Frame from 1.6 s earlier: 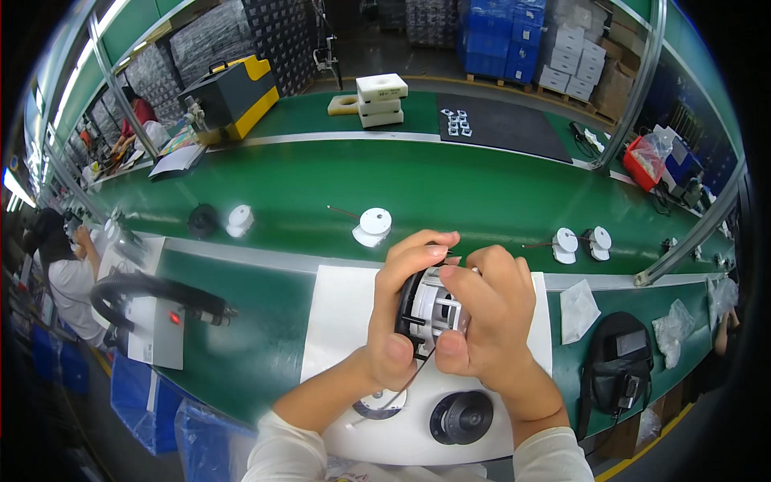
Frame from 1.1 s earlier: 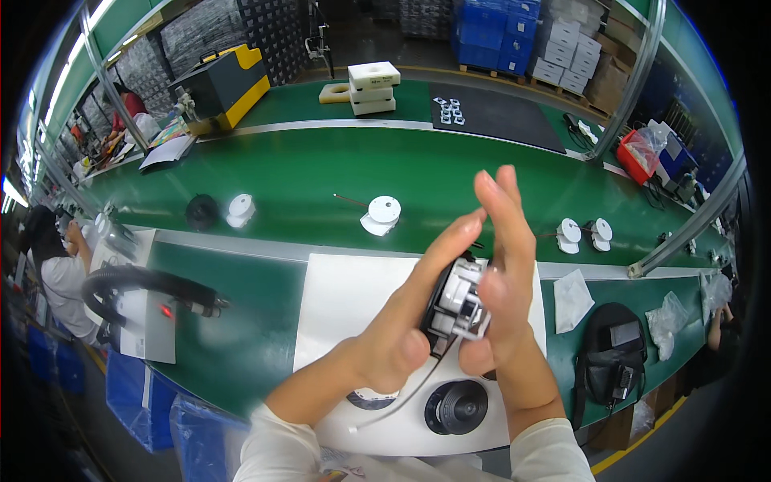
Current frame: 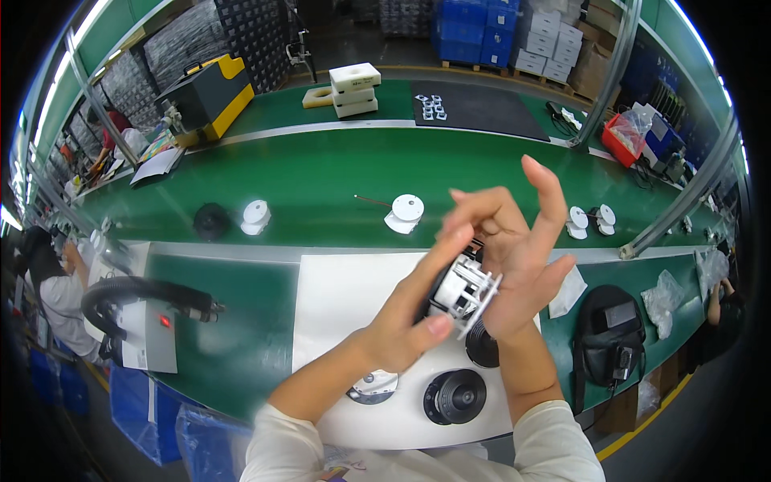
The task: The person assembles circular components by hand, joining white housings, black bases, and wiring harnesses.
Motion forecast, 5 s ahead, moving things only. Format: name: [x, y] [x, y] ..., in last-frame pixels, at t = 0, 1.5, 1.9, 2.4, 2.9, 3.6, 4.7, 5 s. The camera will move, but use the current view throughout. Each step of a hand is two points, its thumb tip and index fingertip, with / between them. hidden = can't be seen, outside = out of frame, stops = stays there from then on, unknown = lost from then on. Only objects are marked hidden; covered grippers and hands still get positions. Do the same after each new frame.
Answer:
white housing with wire: [466, 294] [466, 304] [462, 291] [415, 254] [397, 262] [424, 277] [478, 326] [487, 315]
round black base: [436, 289] [434, 306] [430, 296] [383, 257] [377, 247] [390, 273] [445, 335] [466, 316]
left hand: [442, 318]/[457, 228] [479, 356]/[466, 257] [474, 324]/[447, 238] [399, 289]/[378, 199] [339, 276]/[357, 195] [371, 317]/[401, 210] [434, 415]/[489, 263] [484, 371]/[492, 282]
right hand: [590, 274]/[513, 157] [493, 290]/[537, 206] [584, 277]/[498, 165] [416, 277]/[425, 188] [390, 310]/[390, 235] [412, 313]/[417, 252] [493, 377]/[497, 310] [479, 361]/[506, 286]

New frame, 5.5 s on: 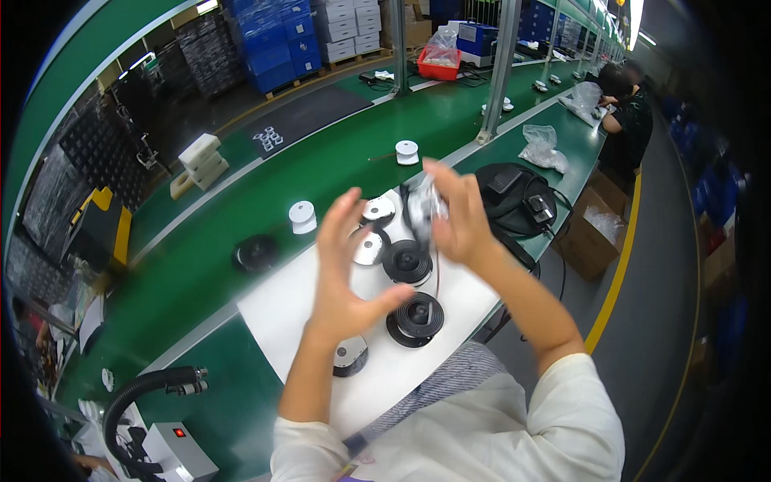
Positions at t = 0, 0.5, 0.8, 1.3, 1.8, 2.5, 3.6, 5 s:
white housing with wire: [428, 207] [441, 139] [460, 107] stops
round black base: [410, 210] [433, 138] [456, 112] stops
white housing with wire: [425, 117] [425, 117] [425, 117] [508, 97] [519, 91] [443, 260] stops
white housing with wire: [302, 217] [302, 217] [302, 217] [302, 217] [302, 217] [302, 217] [302, 217] [274, 333]
round black base: [255, 253] [255, 253] [255, 253] [255, 253] [255, 253] [317, 228] [283, 363] [324, 443]
left hand: [408, 290]/[338, 204] [324, 264]/[299, 229] [280, 280]/[265, 263] [247, 293]/[227, 283] [261, 348]/[236, 330] [321, 247]/[322, 205] [319, 339]/[272, 310] [276, 465]/[271, 439]
right hand: [426, 216]/[427, 169] [431, 131]/[436, 117] [529, 79]/[533, 77] [513, 109]/[511, 100] [521, 100]/[524, 87] [430, 239]/[423, 215] [402, 205]/[394, 174] [235, 340]/[223, 350]

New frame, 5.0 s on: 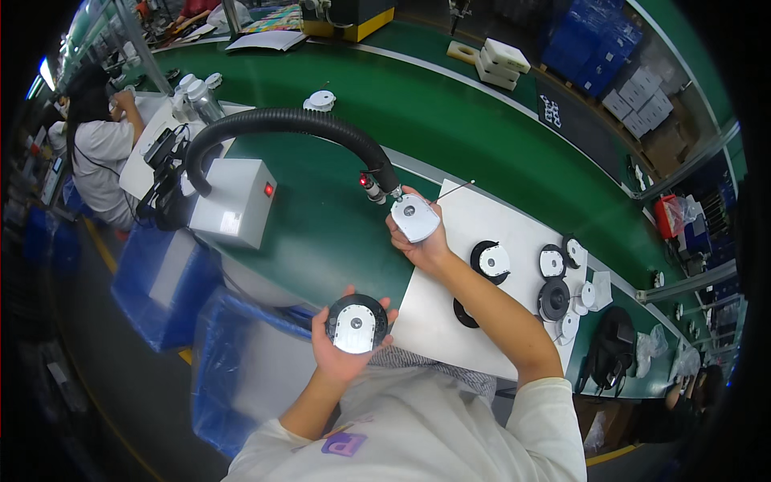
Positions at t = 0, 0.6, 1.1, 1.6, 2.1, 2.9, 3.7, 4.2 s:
white housing with wire: [414, 217] [480, 252] [587, 330] [541, 319] [487, 326] [507, 316] [522, 251] [549, 179]
round black base: [357, 324] [382, 277] [443, 249] [519, 307] [498, 319] [502, 312] [518, 250] [544, 183]
left hand: [326, 307]/[353, 287] [337, 251]/[358, 234] [369, 224]/[392, 202] [433, 297]/[474, 262] [475, 327]/[484, 275] [517, 331]/[505, 275] [480, 264]/[471, 229] [461, 314]/[446, 277]
right hand: [420, 198]/[401, 192] [464, 211]/[438, 205] [561, 285]/[544, 275] [563, 320]/[544, 284] [473, 346]/[487, 314] [526, 328]/[518, 293] [485, 254]/[481, 219] [527, 173]/[532, 151]

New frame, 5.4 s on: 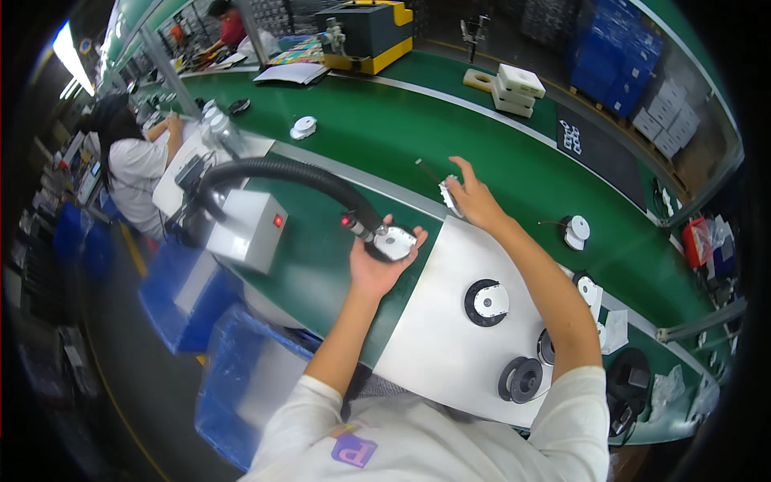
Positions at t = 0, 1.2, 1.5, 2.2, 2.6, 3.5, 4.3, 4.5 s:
round black base: [390, 241] [382, 270] [420, 267] [508, 344] [508, 344] [511, 341] [505, 294] [526, 223]
white housing with wire: [452, 196] [486, 291] [602, 358] [526, 350] [513, 349] [529, 341] [523, 293] [536, 229]
left hand: [367, 228]/[391, 216] [349, 250]/[376, 236] [385, 245]/[412, 227] [446, 328]/[482, 294] [459, 345]/[487, 301] [475, 352]/[498, 292] [495, 304]/[490, 268] [472, 286]/[458, 254]
right hand: [450, 180]/[452, 163] [478, 250]/[451, 237] [549, 301]/[523, 272] [479, 360]/[496, 324] [468, 362]/[486, 331] [513, 355]/[510, 307] [494, 306]/[500, 265] [521, 221]/[529, 194]

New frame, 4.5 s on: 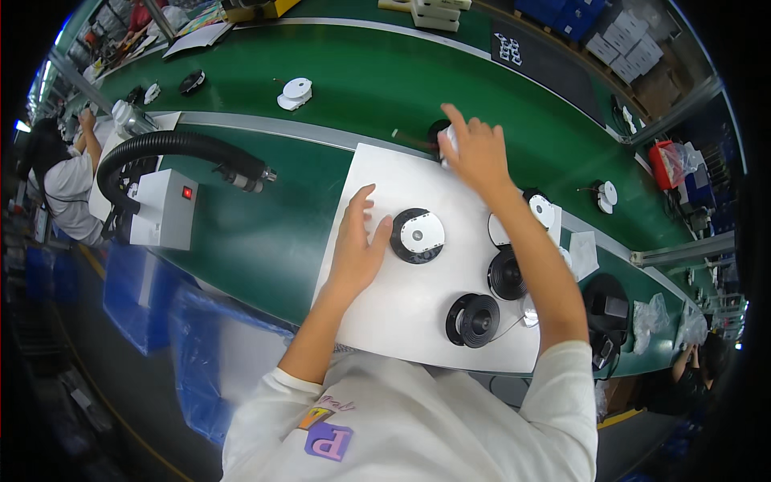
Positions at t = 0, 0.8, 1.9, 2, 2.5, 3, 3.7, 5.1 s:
white housing with wire: [530, 312] [541, 298] [294, 187] [301, 192] [301, 182] [488, 289] [433, 287] [454, 276]
round black base: [440, 139] [515, 162] stops
round black base: [417, 235] [376, 266] [279, 303] [278, 320] [251, 250] [355, 229] [439, 306] [446, 286]
white housing with wire: [449, 143] [525, 160] stops
left hand: [390, 221]/[370, 187] [317, 242]/[351, 230] [264, 275]/[288, 252] [263, 296]/[287, 272] [229, 237]/[246, 215] [301, 203]/[332, 179] [369, 284]/[423, 229] [451, 293]/[448, 231]
right hand: [444, 139]/[449, 107] [533, 305]/[543, 277] [309, 162]/[296, 171] [312, 169]/[293, 172] [313, 163]/[294, 177] [511, 228]/[474, 215] [416, 306]/[437, 264] [461, 297]/[464, 235]

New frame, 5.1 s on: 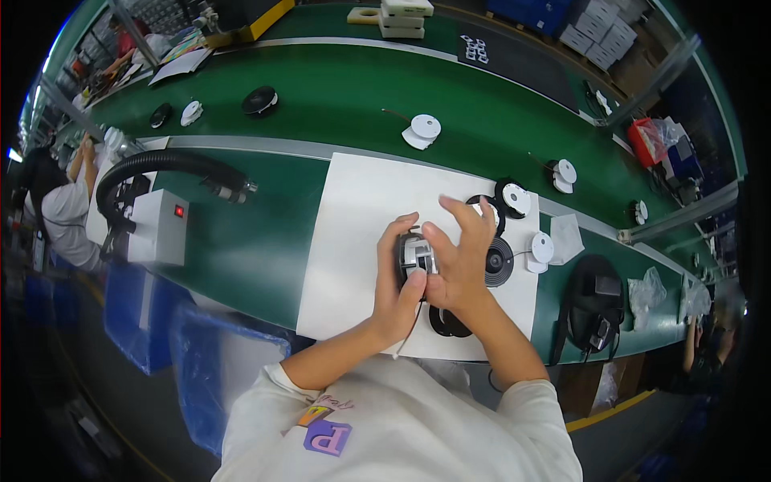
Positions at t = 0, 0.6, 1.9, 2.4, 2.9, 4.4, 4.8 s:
white housing with wire: [419, 257] [499, 150] [546, 164] stops
round black base: [404, 259] [489, 144] hidden [532, 175] stops
white housing with wire: [422, 130] [422, 130] [477, 133] [342, 157] [296, 200] [425, 272] [406, 281]
round black base: [451, 321] [451, 321] [435, 296] [245, 202] [236, 320] [402, 257] [413, 248]
left hand: [419, 274]/[415, 219] [445, 290]/[430, 240] [455, 307]/[464, 279] [233, 203]/[244, 180] [243, 307]/[250, 282] [336, 247]/[389, 209] [372, 277]/[405, 217]
right hand: [429, 277]/[425, 217] [499, 150]/[504, 127] [492, 112]/[484, 89] [356, 130]/[334, 133] [301, 176]/[284, 194] [423, 293]/[432, 243] [398, 301]/[408, 256]

